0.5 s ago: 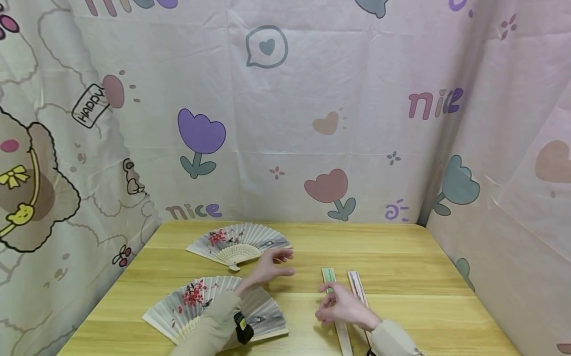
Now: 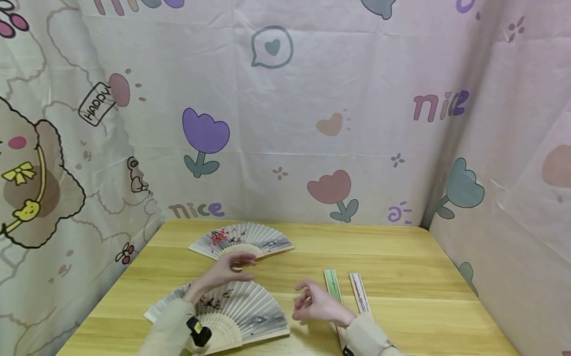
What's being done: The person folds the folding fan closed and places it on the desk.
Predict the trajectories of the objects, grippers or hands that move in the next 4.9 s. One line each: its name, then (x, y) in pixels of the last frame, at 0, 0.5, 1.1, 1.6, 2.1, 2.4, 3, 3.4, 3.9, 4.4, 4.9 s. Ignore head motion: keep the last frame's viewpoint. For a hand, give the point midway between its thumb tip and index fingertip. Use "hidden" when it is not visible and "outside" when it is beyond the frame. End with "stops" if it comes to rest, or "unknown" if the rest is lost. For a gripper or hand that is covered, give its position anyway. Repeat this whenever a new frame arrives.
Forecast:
white folding fan with red blossoms: (219, 311) (219, 311) (219, 311) (216, 313) (215, 314) (215, 317) (217, 324) (219, 323) (220, 320) (220, 294) (229, 264)
left hand: (246, 269) (200, 280) (171, 296) (166, 306) (164, 309) (161, 310) (168, 307) (166, 309) (162, 301) (149, 277) (153, 259)
right hand: (289, 308) (273, 313) (270, 318) (270, 319) (269, 318) (267, 315) (267, 313) (270, 310) (273, 305) (279, 286) (288, 269)

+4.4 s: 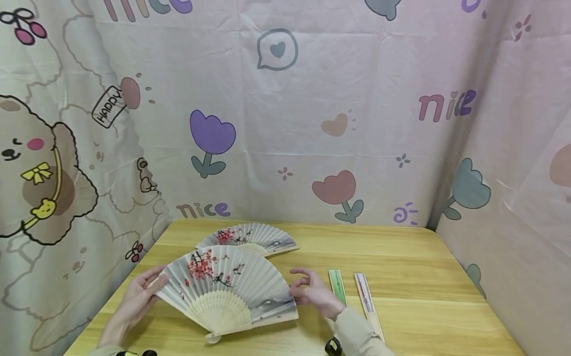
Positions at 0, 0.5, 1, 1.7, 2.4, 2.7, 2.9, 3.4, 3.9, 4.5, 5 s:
white folding fan with red blossoms: (225, 289) (233, 261) (251, 244) (276, 237) (286, 230) (286, 231) (286, 233) (284, 236) (284, 240) (285, 241) (286, 243)
left hand: (157, 275) (161, 257) (178, 247) (205, 241) (244, 250) (245, 251) (244, 253) (243, 255) (242, 252) (248, 251) (252, 254)
right hand: (284, 285) (293, 268) (296, 260) (294, 262) (304, 257) (304, 257) (303, 259) (301, 266) (301, 264) (301, 268) (302, 269)

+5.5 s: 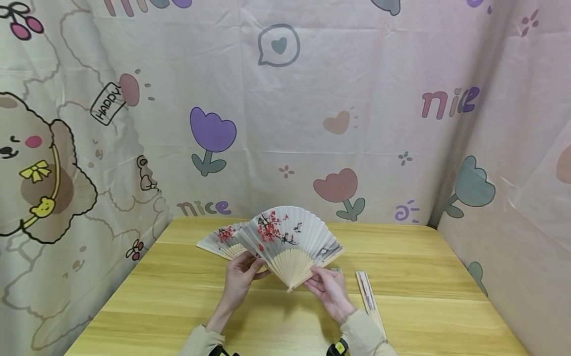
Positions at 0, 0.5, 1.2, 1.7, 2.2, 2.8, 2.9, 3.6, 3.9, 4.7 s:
white folding fan with red blossoms: (289, 246) (289, 249) (290, 250) (292, 252) (293, 253) (294, 254) (294, 255) (293, 258) stops

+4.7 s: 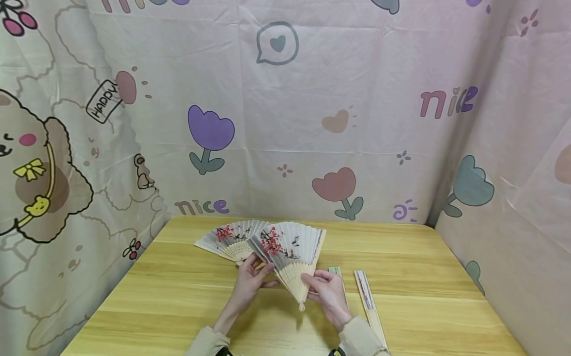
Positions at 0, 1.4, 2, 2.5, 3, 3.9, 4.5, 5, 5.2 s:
right hand: (298, 278) (298, 280) (296, 279) (296, 280) (295, 281) (294, 283) (293, 284) stops

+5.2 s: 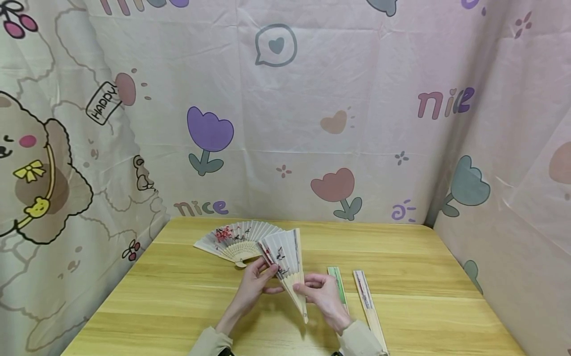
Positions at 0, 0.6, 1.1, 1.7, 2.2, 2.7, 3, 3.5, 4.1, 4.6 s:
white folding fan with red blossoms: (289, 269) (288, 271) (287, 272) (286, 275) (285, 278) (285, 280) stops
right hand: (290, 287) (289, 287) (287, 291) (284, 300) (284, 305) (284, 308) (284, 309) stops

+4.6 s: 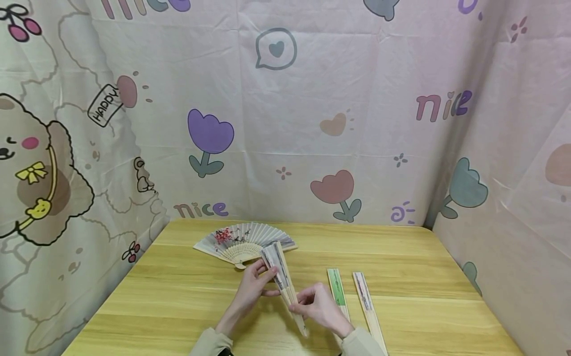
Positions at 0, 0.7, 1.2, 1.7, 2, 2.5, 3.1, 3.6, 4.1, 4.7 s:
white folding fan with red blossoms: (285, 285) (286, 287) (287, 292) (295, 294) (298, 295) (308, 301) (309, 306) (310, 309) stops
left hand: (272, 268) (273, 270) (275, 272) (282, 271) (287, 271) (297, 268) (297, 276) (297, 280) (297, 281) (293, 277)
right hand: (284, 314) (285, 317) (285, 315) (294, 318) (299, 320) (308, 321) (309, 324) (310, 325) (312, 325) (312, 314)

